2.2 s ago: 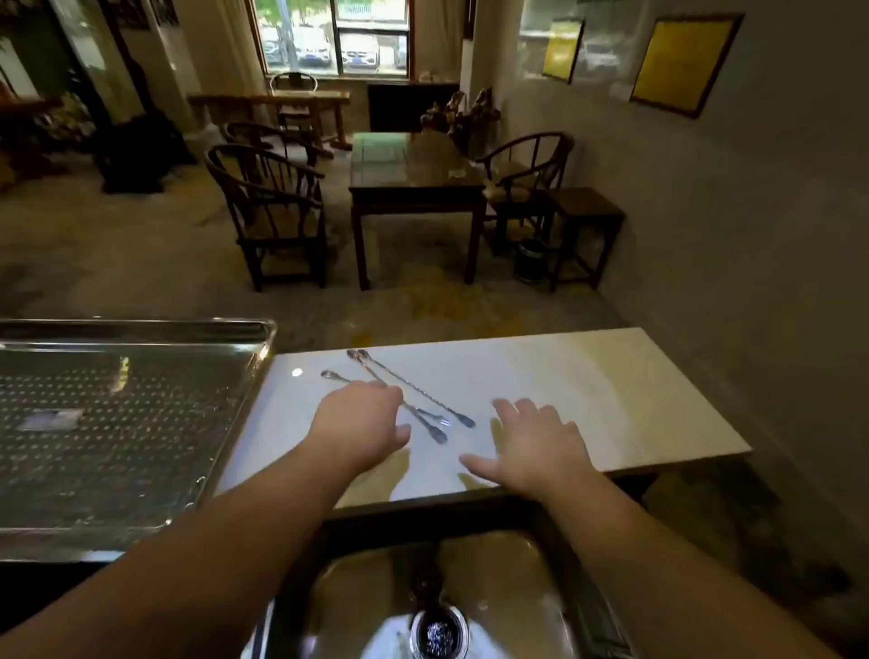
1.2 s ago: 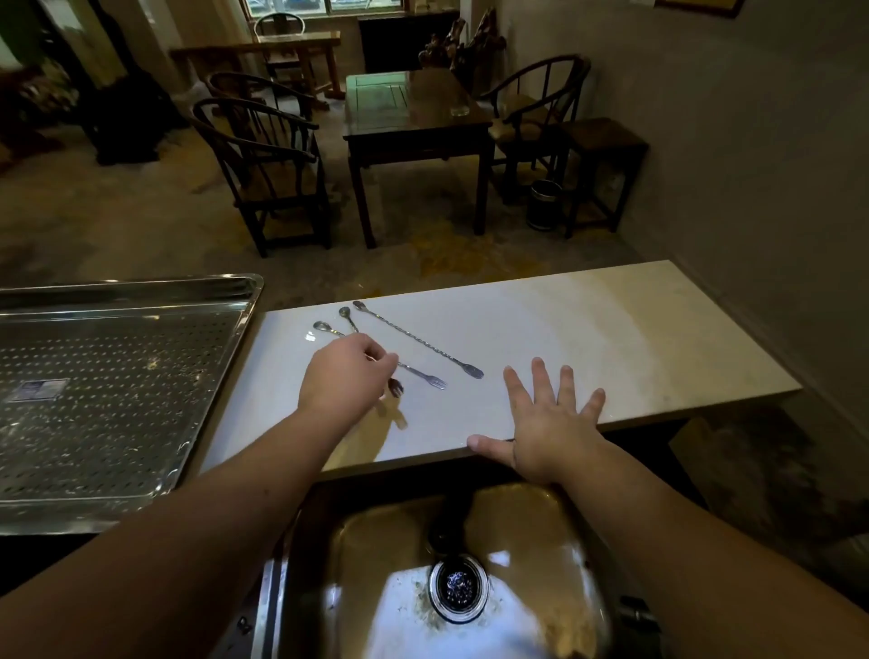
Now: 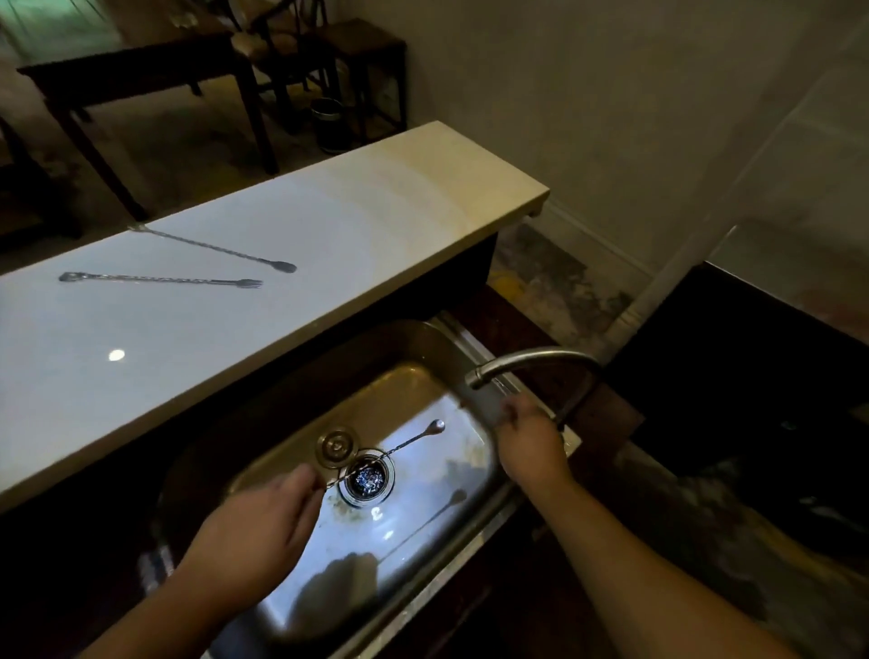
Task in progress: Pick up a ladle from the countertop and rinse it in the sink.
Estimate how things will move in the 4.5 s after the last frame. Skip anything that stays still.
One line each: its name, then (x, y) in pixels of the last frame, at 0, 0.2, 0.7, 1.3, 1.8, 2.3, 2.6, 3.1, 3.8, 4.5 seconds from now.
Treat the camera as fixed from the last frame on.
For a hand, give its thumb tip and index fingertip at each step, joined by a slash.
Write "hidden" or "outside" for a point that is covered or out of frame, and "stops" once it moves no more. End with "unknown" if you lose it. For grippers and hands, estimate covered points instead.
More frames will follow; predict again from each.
long twisted metal bar spoon (ladle): (364, 466) (379, 464) (369, 454) (370, 449) (373, 448) (382, 445) (383, 449) (383, 447) (394, 442) (378, 444)
left hand: (323, 500)/(307, 508) (334, 500)/(319, 506) (329, 483)/(324, 484) (337, 472)/(326, 471) (334, 474)/(324, 477) (345, 478)/(327, 483) (344, 480)/(339, 472) (348, 478)/(336, 472) (356, 474)/(341, 465) (348, 482)/(342, 480)
right hand: (502, 420)/(499, 415) (485, 404)/(478, 409) (434, 424)/(416, 423) (431, 414)/(419, 418) (422, 414)/(419, 423) (429, 409)/(420, 417) (427, 414)/(418, 416) (432, 416)/(420, 417) (436, 404)/(424, 411) (418, 403)/(417, 396)

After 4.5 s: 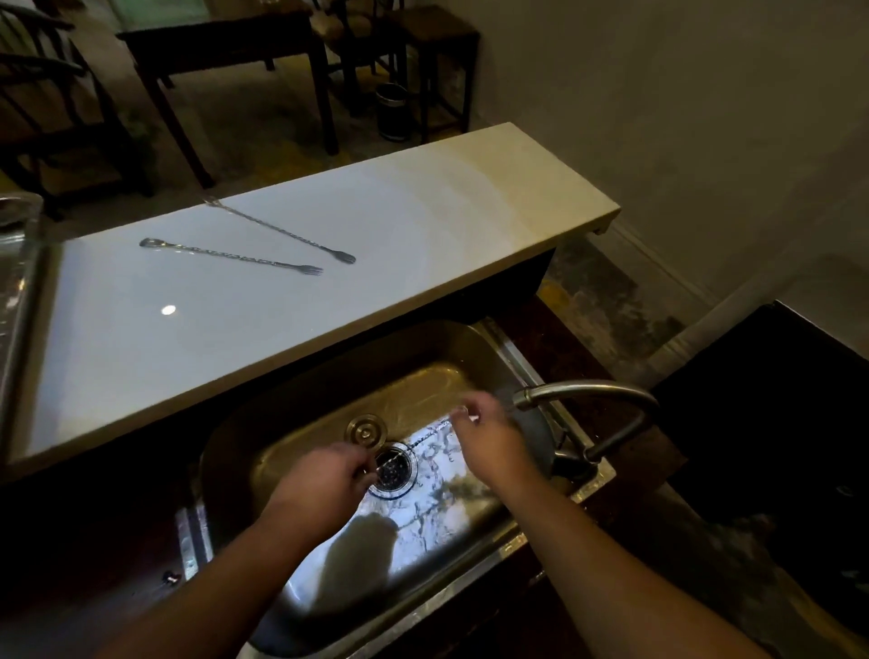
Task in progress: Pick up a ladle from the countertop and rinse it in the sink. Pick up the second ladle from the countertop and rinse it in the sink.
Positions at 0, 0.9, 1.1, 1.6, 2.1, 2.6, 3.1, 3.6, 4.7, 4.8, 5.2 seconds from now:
long twisted metal bar spoon (ladle): (410, 444) (324, 527) stops
long twisted metal bar spoon (ladle): (231, 255) (231, 255) (231, 255) (231, 255) (211, 282) (314, 395) (419, 443) (428, 442) (435, 453) stops
left hand: (377, 476)/(371, 473) (320, 537)/(315, 541) (324, 510)/(322, 527) (245, 212)/(228, 260) (206, 280)/(202, 295) (307, 428)/(304, 413) (409, 449)/(407, 441) (417, 439)/(406, 447) (422, 457)/(409, 467) (418, 457)/(407, 461) (426, 456)/(414, 458)
right hand: (455, 410)/(455, 401) (361, 313)/(375, 271) (361, 315)/(376, 275) (355, 308)/(370, 266) (356, 306)/(371, 263) (388, 349)/(417, 303) (463, 418)/(458, 411) (480, 406)/(462, 411) (477, 407)/(459, 413) (474, 412)/(460, 406) (480, 406)/(463, 406)

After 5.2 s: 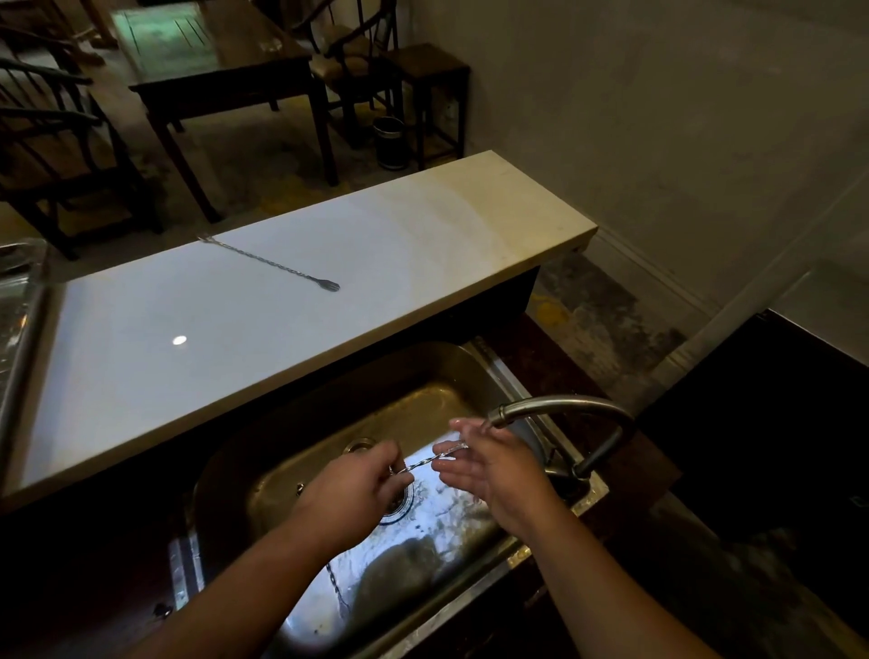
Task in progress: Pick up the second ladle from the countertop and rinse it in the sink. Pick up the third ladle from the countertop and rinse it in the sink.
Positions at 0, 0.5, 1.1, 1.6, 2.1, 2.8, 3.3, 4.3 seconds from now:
long twisted metal bar spoon (ladle): (406, 470) (410, 468) (311, 480) (266, 542) (320, 545) stops
long twisted metal bar spoon (ladle): (269, 262) (269, 262) (269, 262) (269, 262) (269, 262) (272, 262) (231, 294) (397, 465)
left hand: (412, 477)/(399, 479) (405, 474)/(392, 482) (352, 484)/(340, 500) (294, 546)/(299, 539) (297, 496)/(298, 523) (266, 247)/(248, 268) (242, 284)/(224, 287) (393, 475)/(396, 467)
right hand: (465, 425)/(448, 425) (458, 434)/(445, 439) (350, 331)/(359, 293) (347, 331)/(360, 297) (344, 338)/(359, 306) (335, 326)/(349, 283) (335, 326)/(350, 284) (456, 433)/(442, 434)

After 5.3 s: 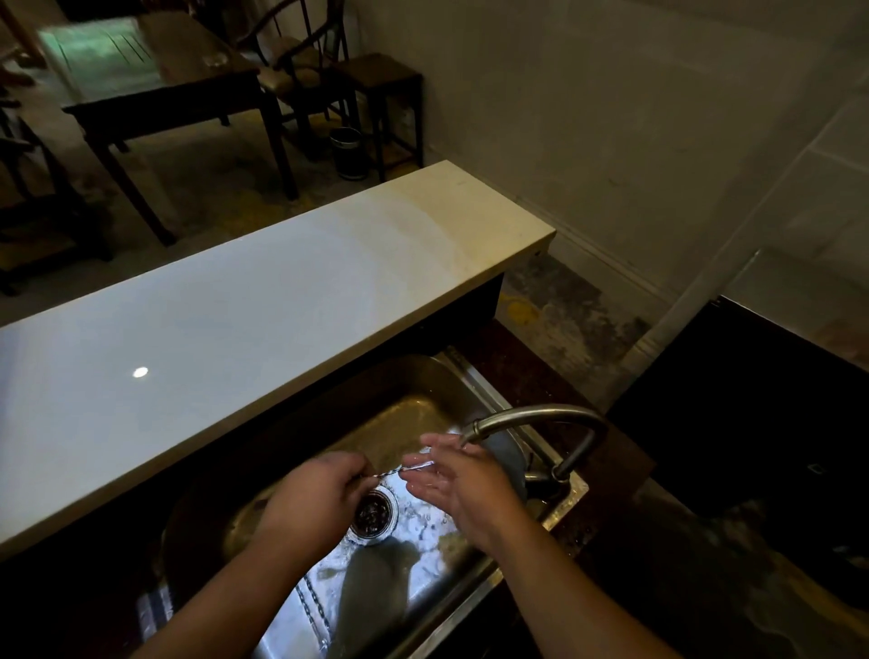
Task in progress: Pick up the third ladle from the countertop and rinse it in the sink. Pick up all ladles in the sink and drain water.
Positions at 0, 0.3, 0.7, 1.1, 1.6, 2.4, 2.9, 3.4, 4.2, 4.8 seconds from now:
long twisted metal bar spoon (ladle): (308, 583) (308, 583) (308, 583) (308, 583) (308, 583) (308, 583) (308, 583) (308, 583) (295, 593) (379, 478)
long twisted metal bar spoon (ladle): (299, 588) (299, 588) (299, 588) (299, 588) (299, 588) (299, 588) (299, 588) (299, 588) (292, 594) (379, 478)
long twisted metal bar spoon (ladle): (382, 474) (379, 470) (380, 477) (385, 480) (382, 475) (385, 484) (390, 486) (387, 496) (387, 500) (408, 473)
left hand: (374, 479)/(363, 484) (375, 481)/(366, 481) (372, 482)/(360, 484) (375, 489)/(362, 493) (372, 483)/(364, 486) (381, 494)/(364, 506) (382, 492)/(375, 499) (329, 484)/(335, 527) (301, 595)/(294, 593) (380, 484)/(376, 486)
right hand: (428, 449)/(418, 445) (433, 439)/(424, 441) (427, 455)/(417, 451) (433, 438)/(411, 450) (429, 439)/(409, 445) (427, 445)/(413, 454) (423, 439)/(412, 451) (411, 454)/(401, 463) (420, 459)/(410, 466) (428, 463)/(421, 452)

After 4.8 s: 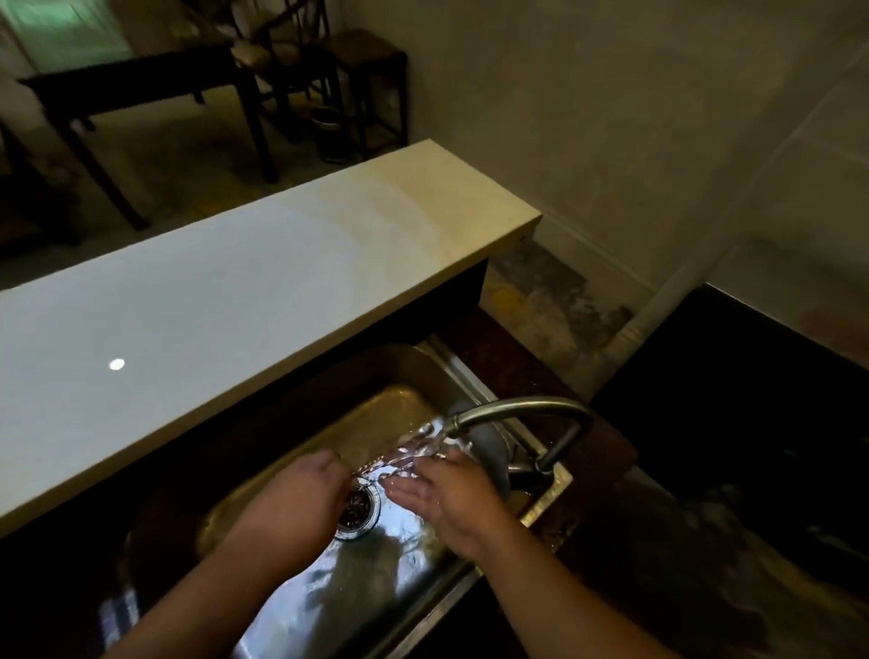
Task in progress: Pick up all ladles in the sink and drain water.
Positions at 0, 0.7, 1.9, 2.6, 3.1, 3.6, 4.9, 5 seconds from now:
long twisted metal bar spoon (ladle): (356, 474) (374, 474) (373, 476) (379, 478) (380, 480) (384, 476) (363, 470) (359, 456)
long twisted metal bar spoon (ladle): (356, 474) (374, 475) (374, 476) (379, 479) (381, 481) (384, 477) (362, 470) (357, 457)
long twisted metal bar spoon (ladle): (387, 469) (377, 473) (377, 474) (381, 476) (382, 478) (386, 475) (363, 470) (359, 456)
left hand: (357, 481)/(353, 482) (375, 481)/(351, 494) (373, 477)/(367, 500) (373, 484)/(354, 494) (387, 487)/(372, 492) (385, 480)/(384, 494) (380, 465)/(362, 488) (376, 451)/(360, 481)
right hand: (408, 457)/(401, 446) (427, 428)/(421, 411) (409, 424)/(399, 422) (415, 435)/(412, 458) (418, 424)/(412, 455) (421, 424)/(407, 444) (461, 452)/(465, 442) (412, 487)/(412, 473)

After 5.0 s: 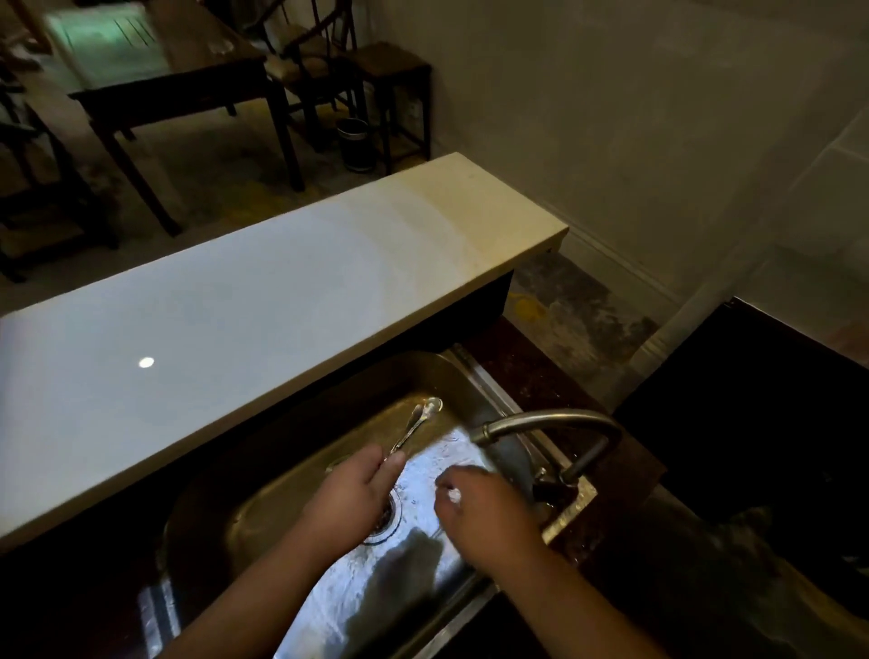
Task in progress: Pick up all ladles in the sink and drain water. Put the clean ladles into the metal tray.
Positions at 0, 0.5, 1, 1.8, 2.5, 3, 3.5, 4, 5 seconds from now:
long twisted metal bar spoon (ladle): (386, 459) hidden hidden hidden outside outside hidden hidden hidden
long twisted metal bar spoon (ladle): (386, 459) outside hidden hidden hidden outside hidden outside hidden
long twisted metal bar spoon (ladle): (386, 459) outside hidden hidden hidden outside hidden outside outside
left hand: (402, 454)/(386, 483) outside unknown
right hand: (436, 491)/(436, 477) outside unknown

